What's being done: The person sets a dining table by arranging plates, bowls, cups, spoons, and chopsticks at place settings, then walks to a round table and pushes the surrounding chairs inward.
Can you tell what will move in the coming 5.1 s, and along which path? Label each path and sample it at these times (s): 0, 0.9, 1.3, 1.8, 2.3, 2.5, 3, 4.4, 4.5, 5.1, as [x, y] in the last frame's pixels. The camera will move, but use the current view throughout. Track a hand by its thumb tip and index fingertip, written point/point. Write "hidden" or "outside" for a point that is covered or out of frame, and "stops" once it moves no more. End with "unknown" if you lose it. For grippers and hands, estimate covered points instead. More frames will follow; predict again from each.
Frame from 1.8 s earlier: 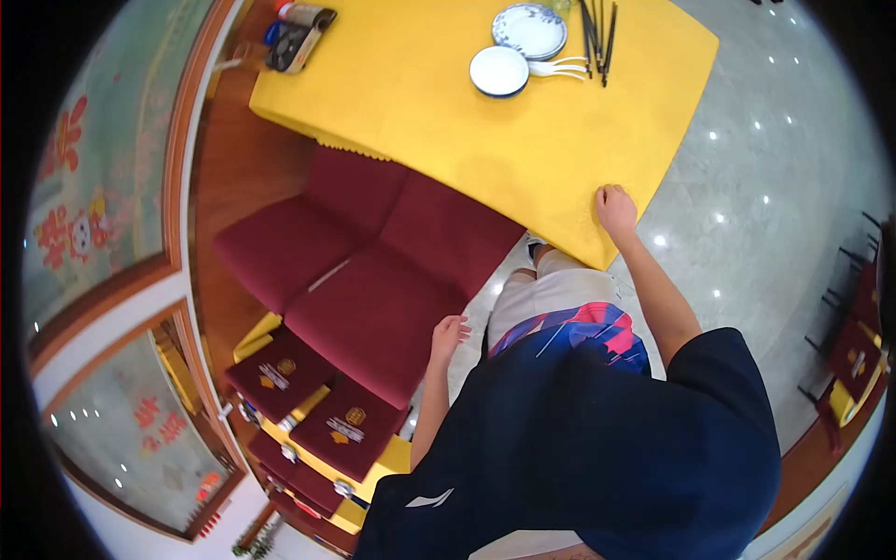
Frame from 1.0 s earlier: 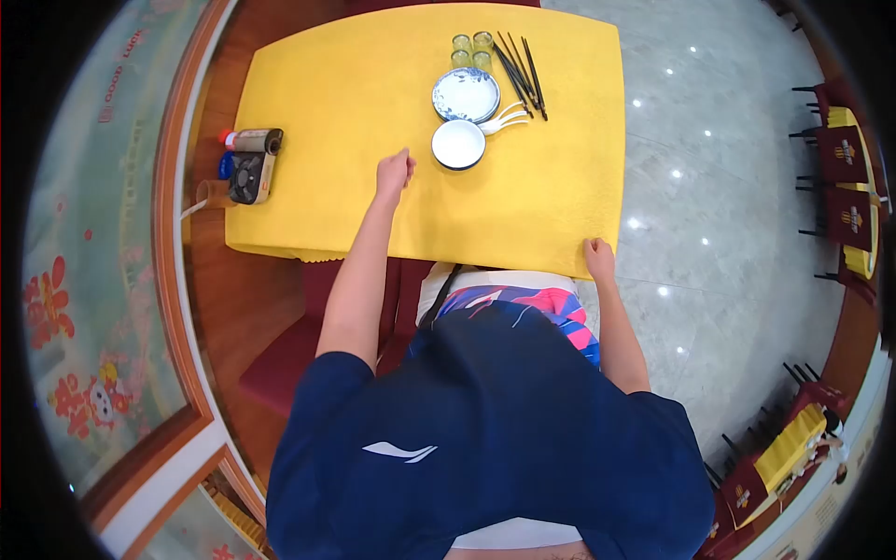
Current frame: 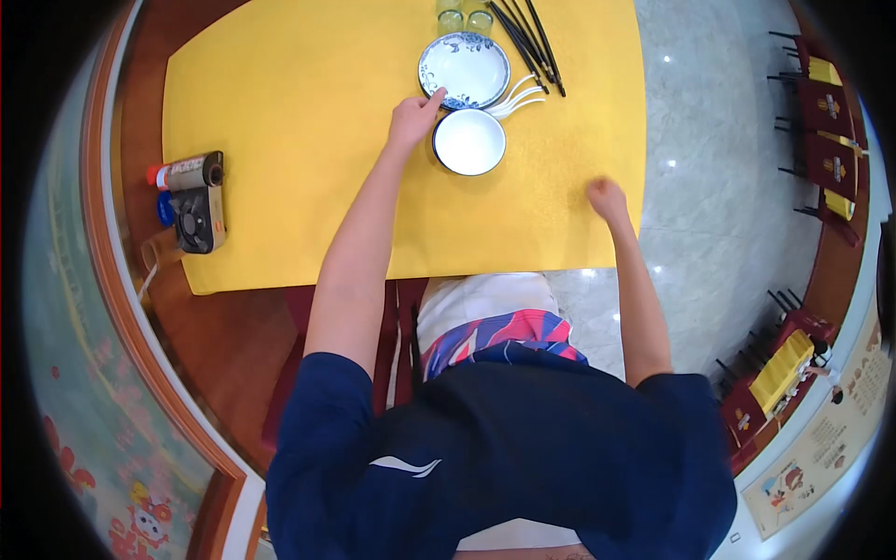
blue floral plate: [463, 70] [443, 64] [312, 179] [291, 206] [287, 216] stops
blue floral plate: hidden [446, 89] [446, 89] [446, 89] [446, 89] [446, 89] [468, 69] [503, 206] stops
left hand: [444, 93]/[432, 118] [399, 93]/[398, 117] [280, 213]/[291, 222] [268, 232]/[275, 238] [261, 236]/[268, 246] [292, 179]/[294, 191] [435, 84]/[420, 100] [480, 232]/[474, 243] [482, 231]/[475, 241] [460, 157]/[459, 181]
right hand: [589, 184]/[595, 187] [475, 48]/[492, 56] [335, 159]/[351, 161] [303, 190]/[317, 192] [317, 185]/[340, 188] [444, 77]/[462, 86] [505, 62]/[519, 70] [539, 195]/[549, 201] [539, 192]/[549, 199] [504, 130]/[519, 143]

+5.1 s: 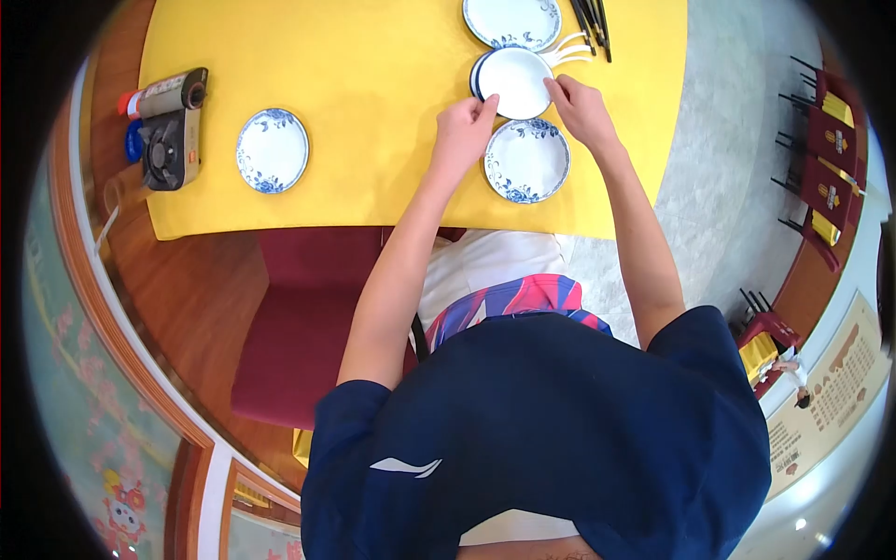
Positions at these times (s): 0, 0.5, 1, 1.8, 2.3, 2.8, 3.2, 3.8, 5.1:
white bowl with blue rim: [515, 83] [386, 75] [275, 149] [267, 146] stops
white bowl with blue rim: hidden [503, 80] [503, 80] [503, 80] [511, 80] [546, 131] [539, 150] stops
small greenish glass: outside outside outside hidden hidden hidden hidden hidden [489, 43]
left hand: [496, 100]/[488, 127] [359, 109]/[367, 131] [264, 173]/[281, 184] [328, 121]/[341, 142] [490, 91]/[473, 107] [521, 137]/[510, 152] [519, 156]/[508, 168] [503, 147]/[496, 169] [423, 144]/[398, 112]
right hand: [549, 81]/[560, 99] [422, 66]/[442, 76] [289, 132]/[307, 132] [488, 74]/[504, 84] [536, 77]/[551, 87] [575, 130]/[590, 142] [566, 151]/[577, 162] [584, 106]/[592, 121] [485, 61]/[500, 25]

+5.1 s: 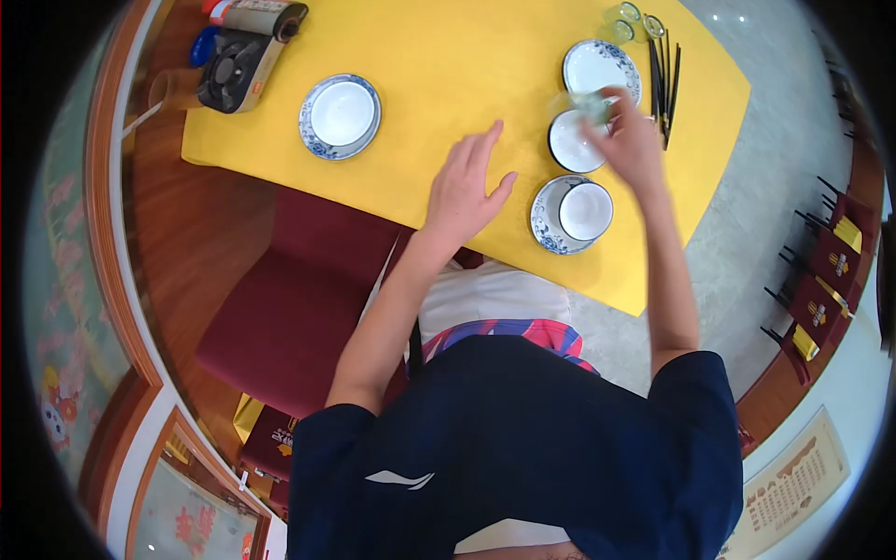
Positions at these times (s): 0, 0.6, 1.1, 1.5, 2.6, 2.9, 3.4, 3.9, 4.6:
small greenish glass: [592, 108] [352, 131] [336, 112] stops
small greenish glass: [619, 32] [619, 32] [620, 29] [649, 55] [590, 210] stops
white soup spoon: hidden hidden hidden hidden hidden hidden hidden [631, 137] [466, 152]
left hand: [510, 173]/[500, 135] [375, 138]/[353, 114] [351, 119]/[324, 107] [355, 120]/[327, 107] [360, 119]/[331, 101] [358, 130]/[322, 113] [361, 190]/[342, 171] [365, 188]/[349, 168] [466, 196]/[462, 180]
right hand: [585, 122]/[606, 96] [603, 68]/[620, 53] [612, 31]/[624, 16] [634, 60]/[646, 40] [600, 222]/[607, 194] [655, 137]/[656, 124] [652, 122]/[651, 116] [651, 145]/[654, 143] [464, 205]/[468, 205]

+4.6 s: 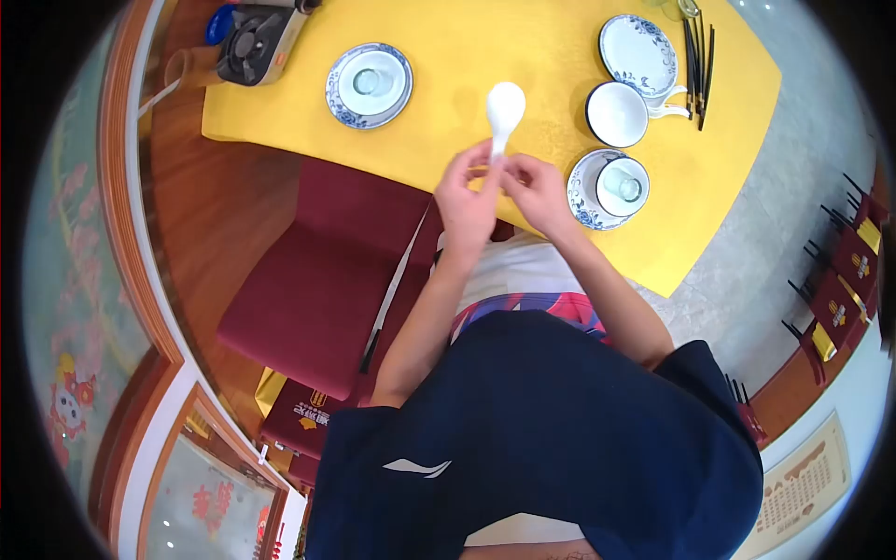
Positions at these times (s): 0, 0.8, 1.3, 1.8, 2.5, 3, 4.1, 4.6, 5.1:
white soup spoon: [503, 118] [380, 98] stops
white soup spoon: hidden hidden [660, 112] [657, 124] [598, 192] [653, 205] [630, 208] stops
white soup spoon: hidden hidden hidden [659, 120] [602, 178] [522, 159] [625, 177] [688, 144] [664, 127]
left hand: [503, 163]/[499, 147] [374, 118]/[370, 112] [366, 114]/[358, 110] [356, 156]/[349, 148] [605, 209]/[611, 202] [530, 175]/[536, 172] [630, 203]/[636, 195] [523, 176]/[528, 170] [518, 173]/[525, 172]
right hand: [499, 173]/[503, 173] [673, 119]/[668, 119] [678, 115]/[683, 110] [679, 137]/[682, 134] [609, 223]/[602, 217] [657, 228]/[650, 232] [639, 226]/[639, 227] [705, 173]/[704, 173] [686, 143]/[689, 135]

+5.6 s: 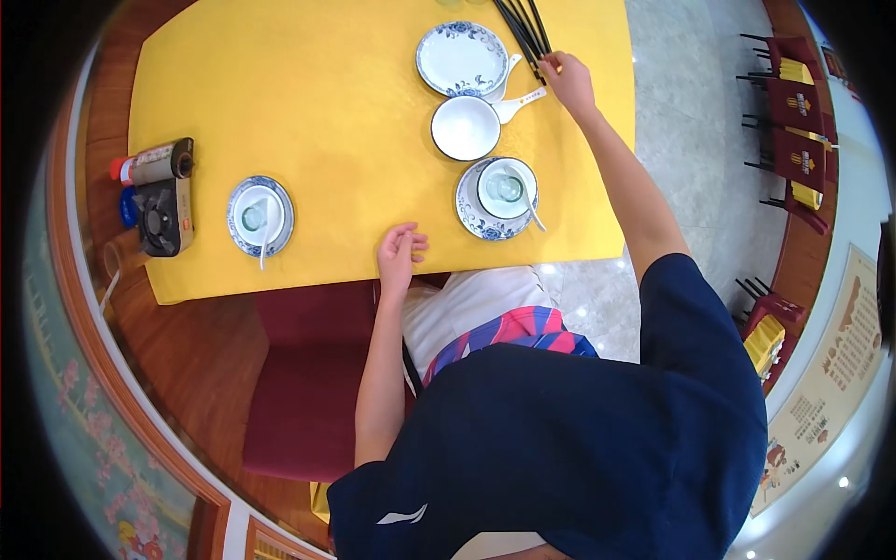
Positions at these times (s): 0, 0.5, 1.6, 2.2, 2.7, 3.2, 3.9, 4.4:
pair of black chopsticks: [540, 31] [533, 15] [263, 206] [231, 225] [239, 211] [239, 204] [239, 194] [239, 194]
pair of black chopsticks: hidden hidden [518, 26] [518, 26] [518, 26] [518, 26] [518, 26] [536, 30]
left hand: [409, 231]/[416, 226] [408, 231]/[415, 226] [299, 277]/[298, 261] [231, 266]/[233, 255] [237, 271]/[241, 261] [237, 268]/[242, 257] [238, 285]/[238, 277] [326, 285]/[321, 280]
right hand: [539, 64]/[547, 60] [526, 56]/[537, 55] [286, 233]/[283, 224] [225, 126]/[223, 129] [240, 136]/[244, 139] [234, 134]/[241, 137] [273, 96]/[278, 94] [534, 51]/[549, 48]

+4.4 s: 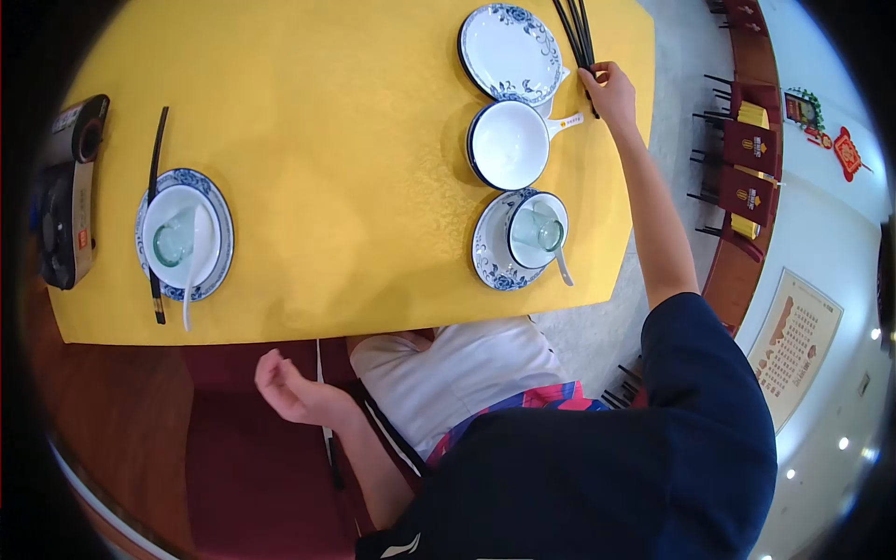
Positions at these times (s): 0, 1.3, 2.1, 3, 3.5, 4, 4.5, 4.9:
pair of black chopsticks: [587, 49] [456, 234] [480, 246] [485, 226] [486, 234] stops
left hand: [282, 363]/[274, 355] [433, 184]/[432, 167] [473, 210]/[470, 221] [480, 201]/[473, 203] [476, 202]/[468, 210] [303, 399]/[315, 422] [393, 446]/[399, 441] [492, 502]/[492, 491]
right hand: [581, 72]/[595, 73] [496, 319]/[498, 318] [518, 305]/[511, 307] [528, 293]/[518, 301] [549, 291]/[532, 299] [622, 312]/[609, 308] [666, 258]/[656, 262] [670, 251]/[660, 255]

